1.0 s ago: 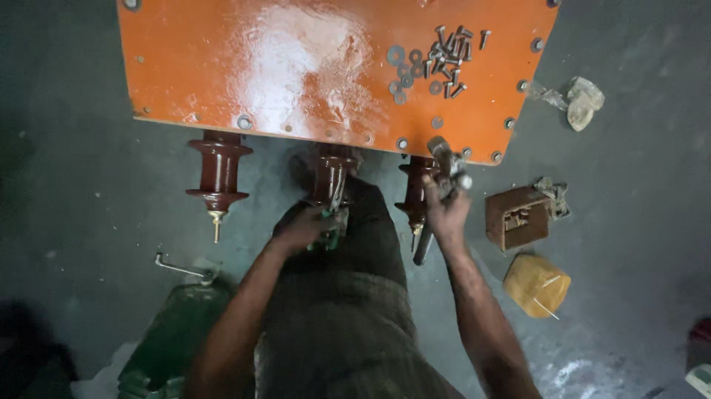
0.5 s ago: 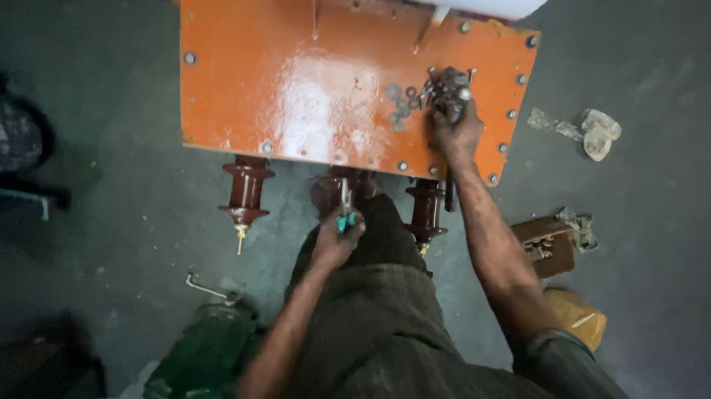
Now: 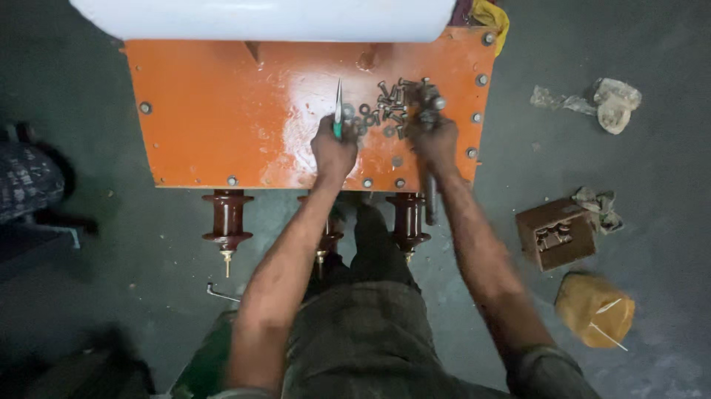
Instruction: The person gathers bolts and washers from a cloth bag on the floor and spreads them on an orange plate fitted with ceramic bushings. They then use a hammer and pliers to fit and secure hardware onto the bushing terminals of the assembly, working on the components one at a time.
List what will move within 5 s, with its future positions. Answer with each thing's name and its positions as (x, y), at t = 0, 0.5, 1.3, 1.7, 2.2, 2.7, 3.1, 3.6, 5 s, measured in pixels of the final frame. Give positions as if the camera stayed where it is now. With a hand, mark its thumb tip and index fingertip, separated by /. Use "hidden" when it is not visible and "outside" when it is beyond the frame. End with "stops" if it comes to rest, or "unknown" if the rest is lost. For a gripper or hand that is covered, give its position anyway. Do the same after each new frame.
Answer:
steel hammer: (429, 113) (426, 137) (418, 171) (438, 180) (441, 186) (388, 202) (371, 218) (381, 211) (387, 199)
green-handled needle-nose pliers: (338, 117) (358, 94) (330, 153) (357, 111) (360, 112) (326, 188) (316, 209) (327, 210) (352, 229)
steel hex bolt with washer: hidden hidden (405, 187) (421, 196) (427, 199) (352, 214) (331, 229) (339, 223) (348, 210)
left hand: (356, 127)/(342, 119) (370, 107)/(362, 100) (354, 161)/(346, 153) (358, 127)/(350, 107) (368, 128)/(360, 113) (352, 209)/(346, 194) (335, 230)/(333, 211) (338, 231)/(341, 217) (347, 247)/(348, 240)
right hand: (411, 119)/(418, 121) (409, 153)/(414, 149) (400, 192)/(398, 184) (414, 202)/(418, 192) (421, 201)/(419, 193) (363, 220)/(361, 209) (344, 230)/(345, 229) (358, 223)/(361, 215) (366, 215)/(371, 203)

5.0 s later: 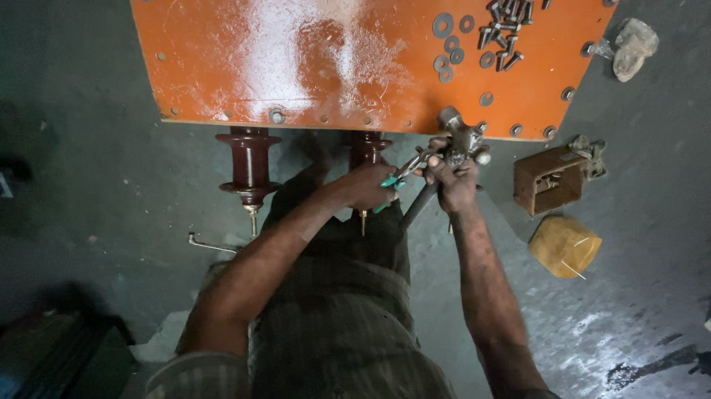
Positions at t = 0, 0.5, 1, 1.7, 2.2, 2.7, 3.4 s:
steel hammer: (460, 142) (453, 121) (452, 129) (446, 152) (452, 159) (450, 153) (405, 133)
green-handled needle-nose pliers: (400, 175) (397, 154) (398, 154) (397, 152) (394, 153) (347, 189) (352, 166)
steel hex bolt with washer: (425, 154) (416, 126) (416, 128) (412, 126) (413, 125) (411, 122) hidden
left hand: (395, 196)/(393, 188) (393, 173)/(397, 170) (393, 161)/(401, 168) (390, 159)/(398, 170) (392, 160)/(398, 170) (347, 207)/(350, 206) (372, 177)/(357, 163)
right hand: (433, 160)/(436, 145) (424, 136)/(425, 134) (436, 142)/(437, 140) (437, 171)/(441, 171) (442, 180)/(436, 179) (440, 167)/(438, 148) (401, 142)/(411, 119)

